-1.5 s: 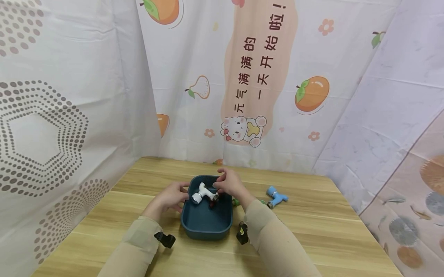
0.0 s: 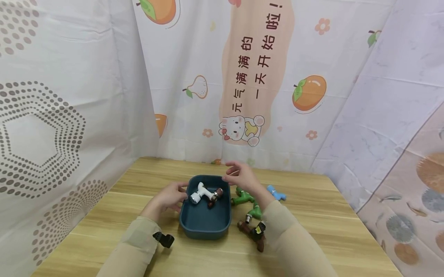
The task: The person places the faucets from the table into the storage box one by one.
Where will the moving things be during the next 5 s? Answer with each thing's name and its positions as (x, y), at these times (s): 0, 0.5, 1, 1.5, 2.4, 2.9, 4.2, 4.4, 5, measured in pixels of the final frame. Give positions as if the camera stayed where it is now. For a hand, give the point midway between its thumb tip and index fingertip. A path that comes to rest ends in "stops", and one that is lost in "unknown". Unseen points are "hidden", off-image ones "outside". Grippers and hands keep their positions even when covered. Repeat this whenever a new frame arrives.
right hand: (222, 172) (228, 173) (237, 174) (246, 176) (256, 181) (261, 185) (263, 202) (262, 205) (261, 214)

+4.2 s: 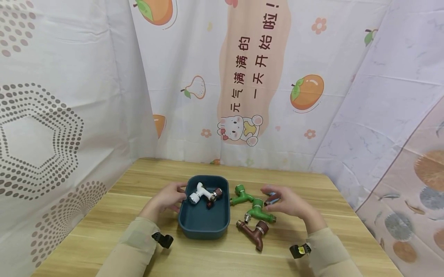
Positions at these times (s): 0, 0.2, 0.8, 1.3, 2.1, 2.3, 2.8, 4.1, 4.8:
brown faucet: (254, 234) (254, 234) (254, 234) (254, 234) (254, 234) (254, 234) (254, 234) (254, 231) (256, 225)
right hand: (262, 201) (260, 204) (260, 213) (259, 222) (258, 229) (258, 231) (259, 233) (260, 230) (261, 223)

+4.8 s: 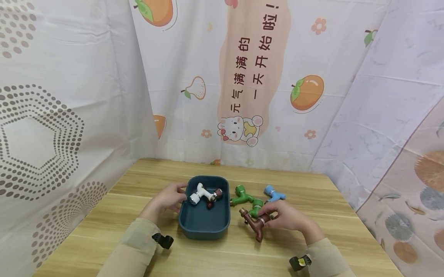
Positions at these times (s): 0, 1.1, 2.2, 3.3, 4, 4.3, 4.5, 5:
brown faucet: (256, 225) (259, 214) (246, 202) (238, 193) (232, 188) (228, 188) (225, 188) (220, 190)
right hand: (261, 224) (266, 214) (252, 201) (243, 193) (237, 188) (234, 188) (232, 189) (225, 190)

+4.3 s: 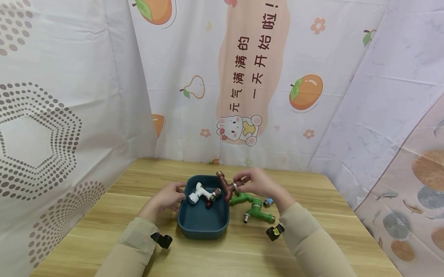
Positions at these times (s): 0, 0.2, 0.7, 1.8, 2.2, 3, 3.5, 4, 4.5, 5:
brown faucet: (228, 188) (225, 188) (219, 189) (207, 202) (203, 206) (199, 215) (198, 219) stops
right hand: (233, 188) (231, 188) (224, 190) (211, 201) (207, 206) (203, 212) (203, 207) (205, 202) (210, 197) (218, 190)

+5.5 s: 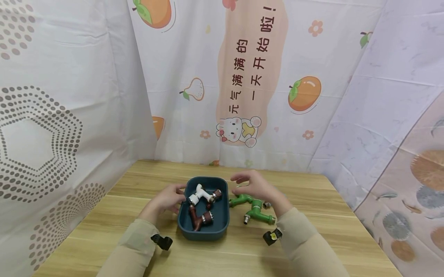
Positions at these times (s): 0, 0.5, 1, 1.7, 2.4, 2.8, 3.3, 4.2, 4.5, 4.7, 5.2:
right hand: (229, 187) (240, 186) (249, 188) (259, 194) (263, 203) (264, 207) (263, 213) (264, 220) stops

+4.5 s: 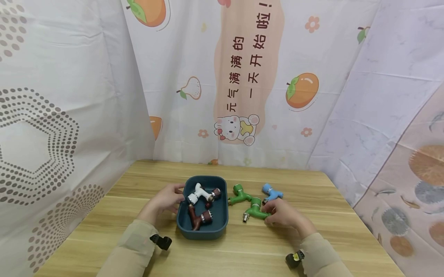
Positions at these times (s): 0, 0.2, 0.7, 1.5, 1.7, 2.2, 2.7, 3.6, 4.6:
green faucet with silver nozzle: (255, 212) (255, 212) (255, 212) (255, 210) (255, 208) (257, 203) (258, 201) (253, 198) (240, 186)
right hand: (263, 220) (263, 220) (264, 220) (264, 216) (264, 216) (266, 211) (268, 210) (262, 206) (248, 193)

